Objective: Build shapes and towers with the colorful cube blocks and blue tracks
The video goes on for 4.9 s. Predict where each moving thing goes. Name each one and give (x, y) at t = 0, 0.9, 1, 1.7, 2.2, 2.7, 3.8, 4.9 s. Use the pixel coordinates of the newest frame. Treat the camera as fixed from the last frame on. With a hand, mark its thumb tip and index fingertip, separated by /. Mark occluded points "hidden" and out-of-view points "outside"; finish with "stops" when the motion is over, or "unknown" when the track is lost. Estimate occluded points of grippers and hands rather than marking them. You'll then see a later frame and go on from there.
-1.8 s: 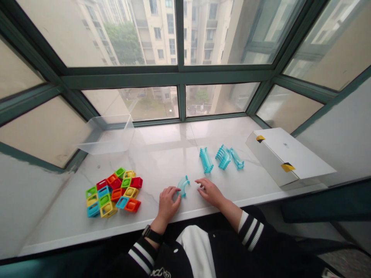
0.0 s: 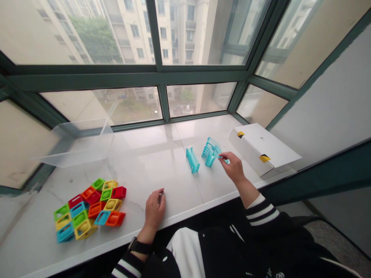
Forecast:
curved translucent blue track: (215, 148) (216, 151) (216, 151) (213, 154) (212, 155) stops
cluster of colorful cube blocks: (90, 209) (90, 209) (90, 209) (90, 209) (90, 209) (90, 209) (88, 209) (145, 193)
orange cube block: (115, 219) (115, 219) (115, 219) (115, 219) (115, 219) (115, 219) (117, 220) (168, 203)
yellow cube block: (112, 205) (112, 205) (112, 205) (112, 205) (112, 205) (112, 205) hidden (162, 191)
red cube block: (119, 193) (119, 193) (119, 193) (119, 193) (119, 193) (119, 193) (119, 195) (164, 181)
blue cube block: (103, 219) (103, 219) (103, 219) (103, 219) (103, 219) (103, 219) hidden (159, 202)
left hand: (163, 196)/(164, 191) (164, 197)/(166, 193) (164, 197)/(166, 193) (164, 198)/(167, 194) (163, 198)/(167, 194) (164, 198)/(167, 194) (115, 197)/(114, 191) (153, 189)/(144, 180)
right hand: (220, 158)/(218, 157) (216, 157)/(215, 156) (216, 157)/(215, 156) (215, 158)/(214, 156) (216, 158)/(214, 156) (215, 159)/(214, 154) (205, 187)/(203, 186) (204, 186)/(203, 186)

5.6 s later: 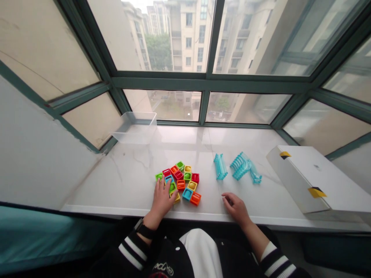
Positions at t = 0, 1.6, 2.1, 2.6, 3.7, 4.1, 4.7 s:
orange cube block: (196, 198) (199, 199) (199, 199) (199, 199) (209, 200) (208, 201) (207, 189)
blue cube block: (188, 195) (193, 201) stops
right hand: (223, 198)/(221, 197) (210, 203)/(208, 196) (210, 203)/(208, 195) (200, 205)/(200, 195) (210, 206)/(210, 198) (211, 206)/(210, 198) (208, 197)/(210, 186)

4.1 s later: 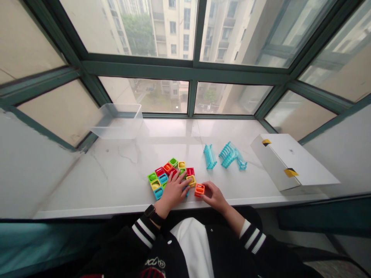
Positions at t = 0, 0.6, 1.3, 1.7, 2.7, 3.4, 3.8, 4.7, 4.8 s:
orange cube block: (199, 190) (198, 179) (200, 179) (216, 178) (231, 176) stops
left hand: (189, 188)/(193, 179) (190, 180)/(189, 173) (203, 184)/(200, 174) (192, 179)/(193, 171) (186, 181)/(185, 174) (182, 179)/(184, 176) (181, 179)/(184, 176) (196, 186)/(195, 177) (195, 182)/(195, 180)
right hand: (202, 195)/(201, 187) (199, 186)/(201, 176) (200, 184)/(202, 173) (217, 184)/(217, 173) (233, 179)/(230, 171) (206, 184)/(200, 178) (195, 189)/(192, 187) (197, 186)/(198, 174) (196, 189)/(195, 177)

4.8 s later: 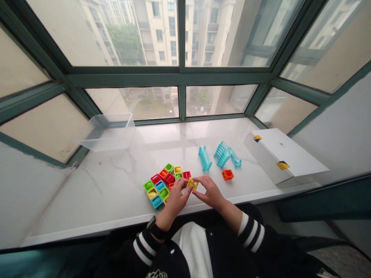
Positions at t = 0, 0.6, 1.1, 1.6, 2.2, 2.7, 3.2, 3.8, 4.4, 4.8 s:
yellow cube block: (192, 185) (199, 183) (211, 178) stops
left hand: (192, 186)/(192, 184) (186, 184)/(188, 180) (178, 183)/(177, 178) (178, 184)/(178, 178) (178, 184)/(178, 178) (178, 184)/(178, 178) (178, 184)/(177, 178) (177, 184)/(178, 178) (179, 185)/(181, 178) (179, 186)/(182, 180)
right hand: (194, 192)/(192, 180) (201, 187)/(199, 177) (215, 182)/(210, 171) (214, 180)/(209, 170) (213, 180)/(209, 170) (214, 181)/(210, 170) (218, 182)/(214, 170) (227, 175)/(228, 169) (195, 183)/(190, 173) (191, 183)/(185, 173)

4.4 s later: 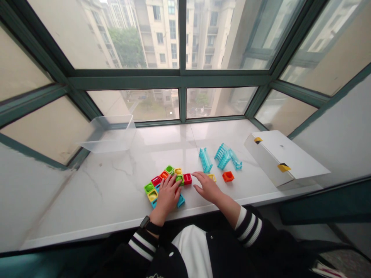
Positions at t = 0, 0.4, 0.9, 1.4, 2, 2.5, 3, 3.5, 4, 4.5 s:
red cube block: (187, 179) (187, 182) (189, 186) (191, 184) (189, 184) (196, 186) (240, 174) stops
left hand: (180, 188)/(182, 180) (180, 189)/(183, 182) (179, 189)/(183, 182) (179, 188)/(181, 180) (187, 187)/(187, 181) (187, 186)/(187, 181) (177, 186)/(173, 177) stops
right hand: (196, 185)/(190, 175) (191, 185)/(185, 176) (189, 191)/(188, 184) (195, 187)/(194, 178) (192, 192)/(193, 178) (194, 194)/(195, 178) (234, 179)/(242, 167) (241, 179)/(246, 169) (238, 179)/(243, 170) (231, 178)/(231, 170)

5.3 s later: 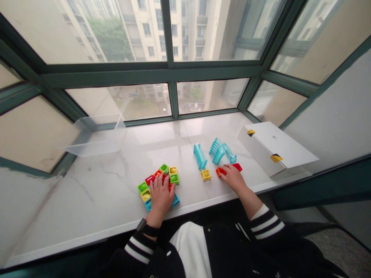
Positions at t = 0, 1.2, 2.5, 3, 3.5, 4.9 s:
blue cube block: (175, 201) (174, 200) (189, 187) (187, 184) (190, 179) (192, 181)
left hand: (173, 184)/(169, 176) (164, 200)/(170, 191) (171, 208)/(176, 194) (178, 198)/(177, 184) (164, 176)/(174, 178) (193, 188)/(189, 173)
right hand: (221, 173)/(219, 168) (179, 203)/(171, 197) (191, 191)/(190, 182) (190, 192)/(190, 181) (192, 183)/(192, 176) (194, 187)/(192, 175)

